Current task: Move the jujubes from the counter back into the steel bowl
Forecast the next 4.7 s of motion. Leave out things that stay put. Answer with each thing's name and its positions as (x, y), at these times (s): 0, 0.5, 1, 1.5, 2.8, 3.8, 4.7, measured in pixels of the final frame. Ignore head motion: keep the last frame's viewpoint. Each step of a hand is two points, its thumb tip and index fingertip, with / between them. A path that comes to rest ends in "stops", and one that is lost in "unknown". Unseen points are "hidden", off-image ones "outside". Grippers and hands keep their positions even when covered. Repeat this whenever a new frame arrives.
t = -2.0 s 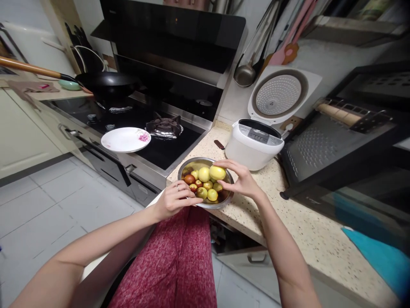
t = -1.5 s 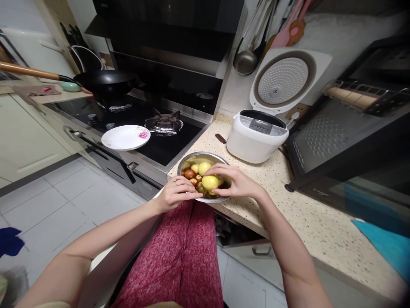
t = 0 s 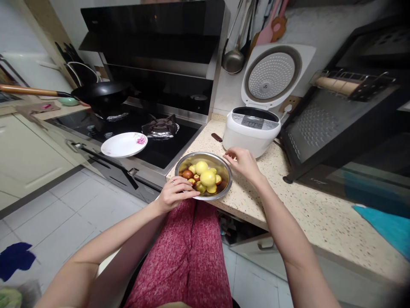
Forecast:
steel bowl: (204, 175) (205, 168) (206, 166) (208, 152) (202, 134) (196, 132) (183, 135)
large pale yellow fruit: (208, 178) (208, 178) (208, 178) (209, 158) hidden hidden (210, 154)
left hand: (188, 195)/(201, 193) (187, 182)/(195, 176) (189, 166)/(189, 153) (194, 152)/(194, 137) (194, 148)/(202, 131) (187, 144)/(197, 132) (170, 145)/(158, 122)
right hand: (223, 156)/(224, 158) (222, 152)/(225, 164) (229, 150)/(227, 159) (198, 160)/(200, 143) (193, 151)/(197, 136) (196, 152)/(196, 142) (216, 140)/(210, 135)

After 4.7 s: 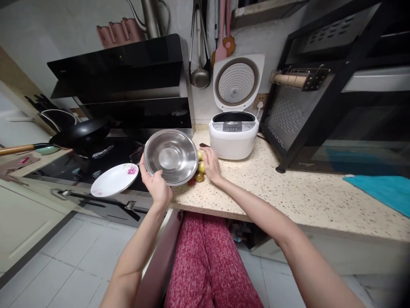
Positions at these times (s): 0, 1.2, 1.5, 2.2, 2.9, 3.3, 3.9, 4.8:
steel bowl: (171, 157) (226, 202) (221, 200) (221, 201) (216, 202) stops
small yellow-brown jujube: hidden hidden hidden (186, 183) (204, 193) (204, 197) stops
left hand: (161, 170)/(144, 152) (204, 187)/(201, 171) (187, 177)/(191, 173) (189, 186)/(192, 182) (206, 197)/(211, 197) (206, 199)/(209, 199) (186, 170)/(192, 169) (189, 177)/(192, 172)
right hand: (204, 152)/(197, 149) (219, 170)/(218, 173) (211, 162)/(209, 165) (211, 175)/(206, 174) (209, 174)/(203, 173) (210, 175)/(202, 172) (213, 177)/(204, 178) (212, 180)/(207, 178)

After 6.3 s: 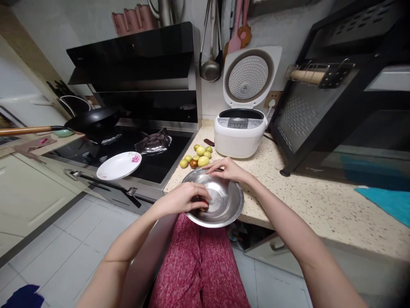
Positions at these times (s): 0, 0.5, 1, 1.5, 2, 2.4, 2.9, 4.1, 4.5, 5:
steel bowl: (213, 198) (209, 200) (187, 202) (178, 196) (176, 195) (191, 194) (205, 194) stops
red-brown jujube: (204, 206) (211, 198) stops
mottled yellow-brown jujube: hidden hidden hidden hidden (204, 173) (209, 159) (203, 183) stops
left hand: (210, 207)/(213, 205) (190, 184)/(200, 168) (172, 189)/(180, 168) (164, 187)/(171, 167) (163, 185)/(169, 165) (177, 183)/(181, 165) (186, 177)/(194, 169) (183, 180)/(193, 173) stops
right hand: (210, 176)/(205, 175) (204, 172)/(201, 172) (210, 162)/(206, 160) (203, 174)/(193, 168) (204, 178)/(197, 173) (209, 164)/(204, 156) (205, 186)/(199, 184) (213, 156)/(207, 154) (212, 159)/(204, 153) (211, 160)/(206, 154)

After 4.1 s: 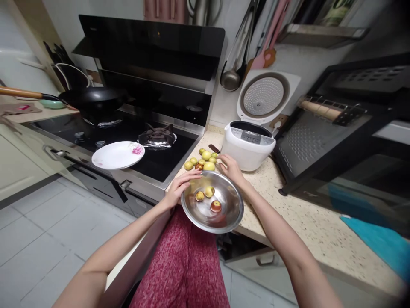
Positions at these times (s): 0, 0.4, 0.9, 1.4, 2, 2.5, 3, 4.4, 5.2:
yellow-green jujube: (213, 161) (213, 159) (215, 161) (217, 162) (228, 170) (221, 194) (219, 195) (222, 198) (222, 198)
right hand: (220, 163)/(214, 160) (216, 165)/(210, 158) (215, 166)/(211, 160) (216, 166)/(213, 161) (227, 174)/(224, 166) (219, 198)/(214, 194) (219, 193)/(216, 191) (215, 163)/(211, 156) (216, 161)/(212, 157)

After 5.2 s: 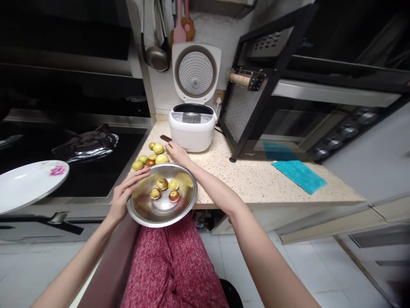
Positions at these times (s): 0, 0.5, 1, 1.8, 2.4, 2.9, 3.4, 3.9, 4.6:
small green jujube: (167, 148) (175, 146) (165, 172) (169, 190) stops
yellow jujube: (152, 146) (152, 146) (152, 146) (152, 146) (152, 146) (153, 147) (150, 146) (145, 166) (166, 206)
right hand: (170, 152)/(165, 149) (176, 150)/(170, 143) (167, 176)/(158, 175) (172, 185)/(165, 190) (167, 164)/(163, 165) (152, 146)/(148, 143) (150, 147)/(145, 147) (153, 171)/(139, 169) (168, 211)/(159, 217)

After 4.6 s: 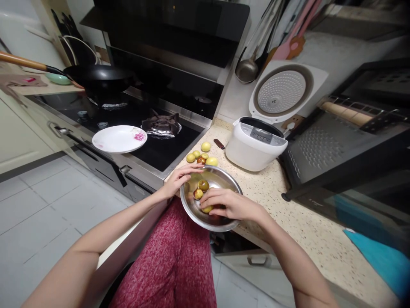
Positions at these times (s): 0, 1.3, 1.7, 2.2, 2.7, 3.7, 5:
yellow jujube: (190, 158) (189, 156) (189, 157) (205, 189) (209, 195) stops
left hand: (192, 176)/(205, 173) (192, 163)/(198, 158) (193, 161)/(196, 157) (209, 198)/(219, 191) (212, 202)/(220, 198) (190, 158)/(197, 154) (195, 160)/(198, 156)
right hand: (209, 213)/(199, 214) (223, 177)/(218, 180) stops

